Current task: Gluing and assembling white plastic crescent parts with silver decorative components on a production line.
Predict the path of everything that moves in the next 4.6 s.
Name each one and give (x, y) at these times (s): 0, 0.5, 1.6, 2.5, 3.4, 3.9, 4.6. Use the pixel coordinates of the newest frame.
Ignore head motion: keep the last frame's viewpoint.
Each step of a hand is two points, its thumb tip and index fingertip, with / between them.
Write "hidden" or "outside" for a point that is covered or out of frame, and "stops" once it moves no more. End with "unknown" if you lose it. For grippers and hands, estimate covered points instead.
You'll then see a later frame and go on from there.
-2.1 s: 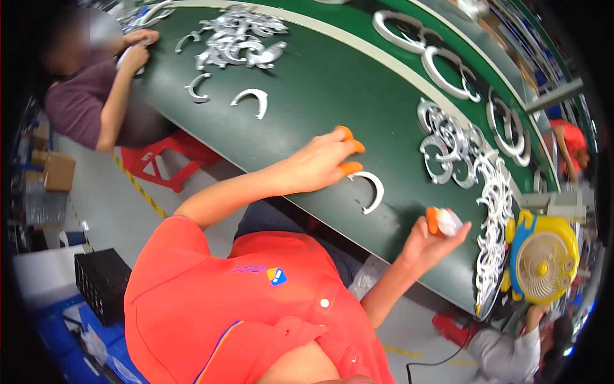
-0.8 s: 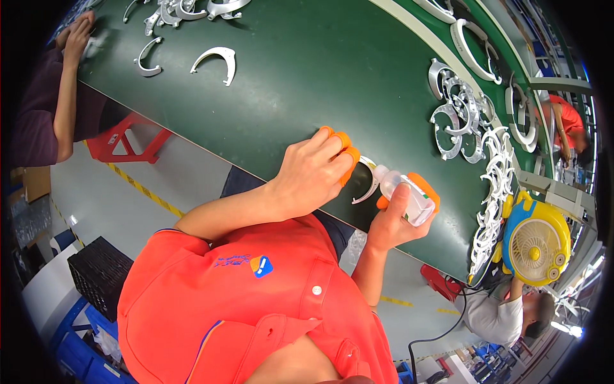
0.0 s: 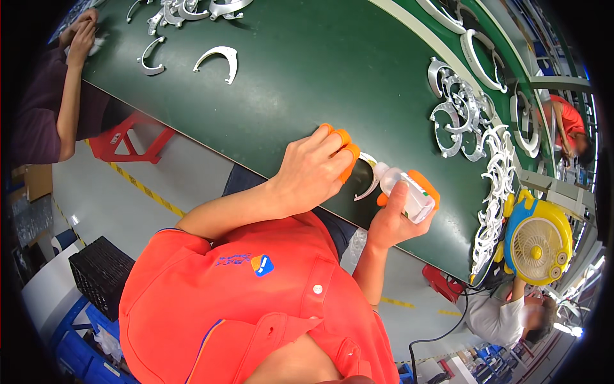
clear glue bottle: (405, 192) (405, 199) (437, 198) (480, 185) stops
white plastic crescent: (374, 169) (356, 144) (351, 118) (292, 16) stops
left hand: (344, 160)/(346, 153) (315, 141)/(317, 136) (308, 116)/(312, 110) outside (353, 60)/(387, 55) outside outside
right hand: (403, 180)/(417, 178) (400, 188)/(413, 183) (452, 206)/(446, 185) (471, 183)/(485, 178) (496, 217)/(508, 223) (411, 163)/(413, 156) (374, 168)/(377, 150)

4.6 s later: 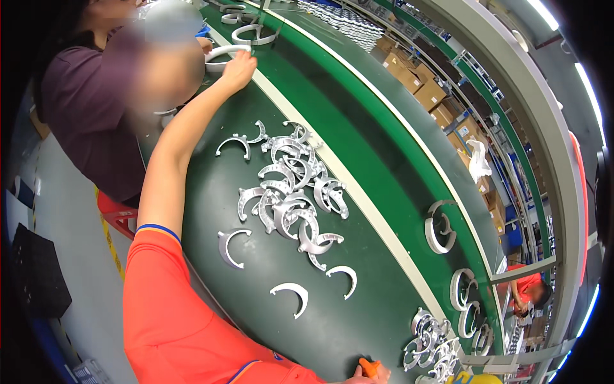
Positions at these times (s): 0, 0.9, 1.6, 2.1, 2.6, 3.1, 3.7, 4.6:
white headphone headband with wires: (225, 50) outside outside outside outside outside outside outside
silver crescent part: (430, 362) (430, 362) (430, 362) (430, 362) (430, 362) (438, 359) (437, 340) (435, 342)
left hand: (248, 67)/(249, 64) (409, 323)/(427, 280) (384, 346)/(381, 344) (375, 320)/(378, 315) (416, 324)/(416, 319) (411, 358)/(415, 352) (404, 360)/(411, 354) (389, 343)/(394, 339)
right hand: (353, 369)/(359, 359) (429, 378)/(423, 376) (396, 358)/(406, 342) (364, 373)/(362, 365) (410, 358)/(413, 356) (430, 364)/(443, 357) (431, 350)/(432, 342) (434, 352)/(437, 345)

